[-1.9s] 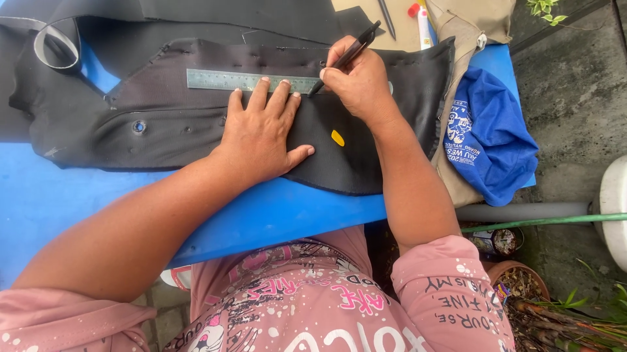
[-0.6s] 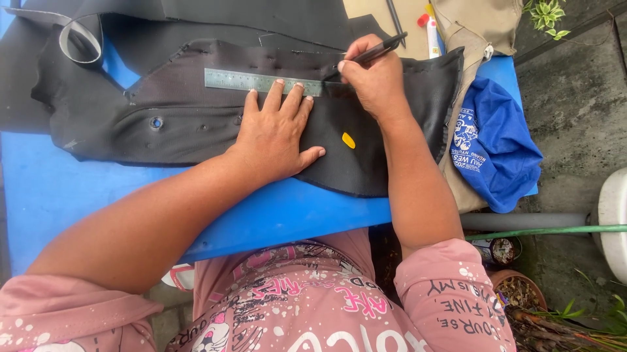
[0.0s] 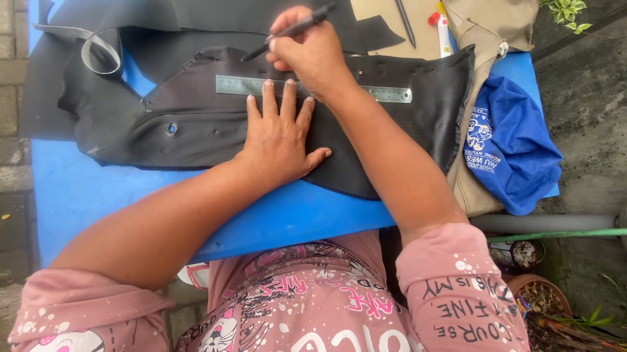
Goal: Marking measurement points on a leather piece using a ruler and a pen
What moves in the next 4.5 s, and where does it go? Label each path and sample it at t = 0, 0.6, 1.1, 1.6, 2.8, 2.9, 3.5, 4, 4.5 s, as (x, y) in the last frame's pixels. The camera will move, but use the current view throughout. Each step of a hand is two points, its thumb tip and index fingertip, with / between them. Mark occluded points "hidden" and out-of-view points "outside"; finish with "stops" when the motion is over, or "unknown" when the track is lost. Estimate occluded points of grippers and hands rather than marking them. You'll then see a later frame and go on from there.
black pen: (289, 32) (313, 44) (376, 59) (251, 53) (337, 67) (348, 65) (377, 74) (384, 76) (416, 72)
steel ruler: (313, 90) (314, 89) (317, 90) (314, 89) (335, 91) (335, 91) (314, 90) stops
left hand: (329, 152)/(310, 97) (331, 151)/(310, 96) (331, 151)/(310, 97) (328, 150)/(312, 101) (328, 152)/(319, 107) (328, 150)/(322, 103) (322, 147)/(310, 96) stops
right hand: (273, 41)/(274, 33) (299, 53)/(299, 50) (361, 63)/(361, 63) (244, 62)/(236, 55) (321, 74)/(317, 72) (332, 75)/(329, 73) (358, 76)/(361, 72) (367, 81)/(369, 76) (402, 79)/(400, 77)

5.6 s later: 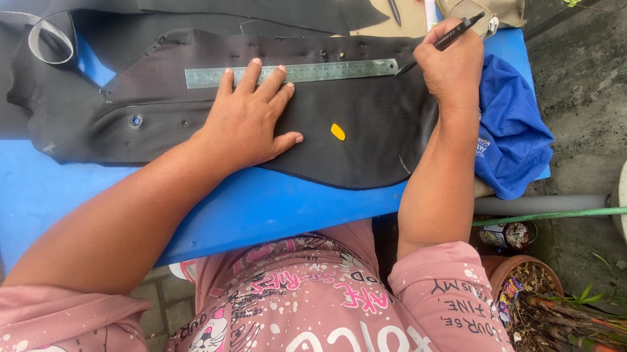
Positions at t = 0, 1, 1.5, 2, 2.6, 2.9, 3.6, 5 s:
black pen: (440, 44) (389, 50) (422, 48) (413, 54) (347, 54) (345, 57) (218, 36) (417, 54)
left hand: (300, 140)/(289, 86) (302, 141)/(285, 82) (302, 140)/(283, 82) (304, 138)/(283, 83) (303, 138)/(283, 80) (304, 139)/(284, 83) (303, 137)/(281, 94) (302, 136)/(276, 89)
right hand: (426, 51)/(424, 48) (371, 55)/(372, 52) (411, 52)/(412, 50) (394, 65)/(393, 64) (329, 55)/(330, 54) (330, 58)/(334, 57) (208, 41)/(206, 33) (410, 53)/(406, 54)

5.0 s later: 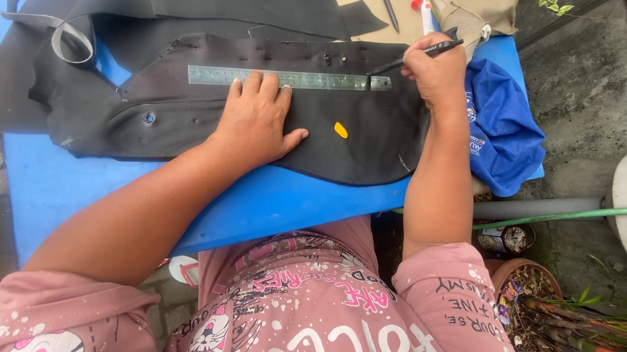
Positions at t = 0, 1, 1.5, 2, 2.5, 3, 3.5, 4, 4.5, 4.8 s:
black pen: (415, 58) (388, 70) (336, 75) (372, 67) (342, 62) (227, 66) (353, 67) (235, 65) (352, 66) (373, 66)
left hand: (307, 135)/(283, 90) (306, 134)/(282, 90) (305, 136)/(284, 87) (303, 137)/(279, 80) (325, 173)/(315, 117) (324, 167)/(311, 114) (322, 168)/(315, 115) (321, 167)/(312, 117) (321, 169)/(315, 115) (322, 163)/(313, 107)
right hand: (409, 56)/(405, 58) (378, 73)/(385, 73) (329, 74)/(330, 78) (367, 69)/(365, 69) (331, 59)/(336, 55) (217, 72)/(219, 67) (343, 69)/(347, 66) (223, 70)/(227, 65) (344, 68)/(348, 65) (362, 69)/(366, 65)

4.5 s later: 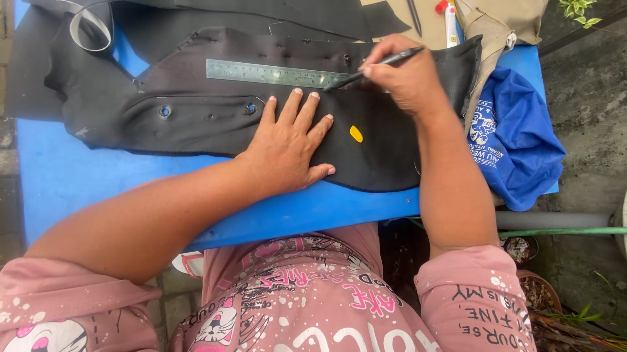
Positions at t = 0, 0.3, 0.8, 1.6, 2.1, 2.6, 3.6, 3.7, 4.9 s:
black pen: (373, 68) (395, 69) (453, 66) (383, 64) (408, 53) (406, 52) (394, 50) (384, 50) (251, 28)
left hand: (333, 172)/(331, 115) (335, 165)/(330, 108) (328, 159)/(322, 101) (327, 149)/(323, 93) (324, 122)/(298, 69) (294, 86)/(291, 60) (285, 77)/(291, 81) (285, 75)/(291, 79) (319, 123)/(286, 67)
right hand: (365, 70)/(370, 67) (383, 71)/(388, 67) (448, 72)/(446, 66) (375, 60)/(379, 63) (400, 49)/(404, 50) (396, 48)/(401, 51) (383, 44)/(390, 43) (374, 45)/(383, 40) (241, 28)/(246, 26)

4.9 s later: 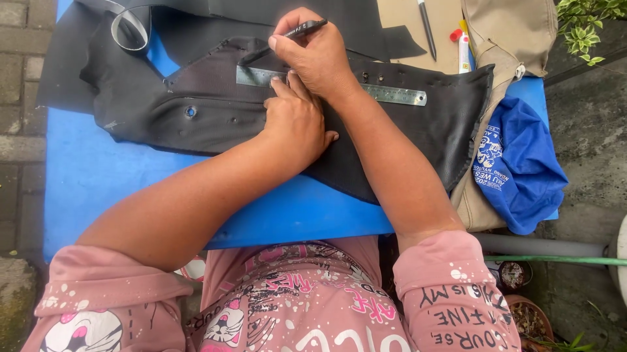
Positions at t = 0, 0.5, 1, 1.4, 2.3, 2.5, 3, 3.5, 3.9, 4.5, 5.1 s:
black pen: (283, 42) (390, 56) (459, 77) (469, 80) (382, 85) (383, 85) (420, 82) (311, 53) (268, 67) (267, 68) (375, 80)
left hand: (334, 135)/(308, 80) (336, 134)/(310, 82) (336, 136)/(305, 81) (336, 134)/(304, 80) (336, 135)/(304, 81) (337, 136)/(304, 79) (337, 135)/(303, 79) (336, 136)/(310, 78) (338, 132)/(316, 108) (336, 133)/(310, 110) (341, 121)/(328, 119)
right hand: (273, 42)/(279, 40) (381, 53)/(384, 54) (453, 75)/(457, 71) (464, 81)/(466, 77) (373, 79)/(378, 81) (375, 81)/(380, 82) (409, 78)/(414, 78) (289, 57)/(293, 55) (255, 72)/(258, 66) (254, 73)/(259, 70) (362, 78)/(368, 79)

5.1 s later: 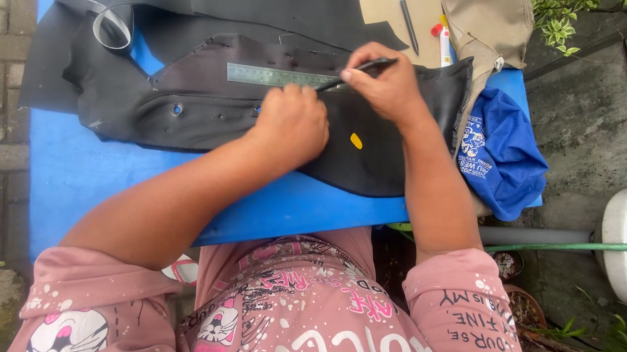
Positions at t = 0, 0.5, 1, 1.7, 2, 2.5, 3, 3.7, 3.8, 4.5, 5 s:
black pen: (356, 74) (420, 78) (426, 69) (419, 63) (406, 62) (397, 63) (426, 63) (441, 71) (430, 70) (439, 72) (354, 46)
steel ruler: (320, 82) (319, 81) (324, 79) (322, 70) stops
left hand: (325, 117)/(312, 115) (295, 85)/(300, 78) (285, 83)/(300, 73) (284, 73)/(296, 68) (298, 66)/(307, 59) (340, 134)/(339, 87) (341, 139)/(340, 86) stops
right hand: (342, 73)/(349, 73) (406, 73)/(409, 75) (414, 61)/(421, 64) (412, 55)/(417, 58) (399, 55)/(406, 53) (387, 55)/(392, 57) (416, 55)/(421, 58) (432, 71)/(435, 68) (419, 71)/(424, 69) (433, 69)/(438, 68) (328, 45)/(334, 46)

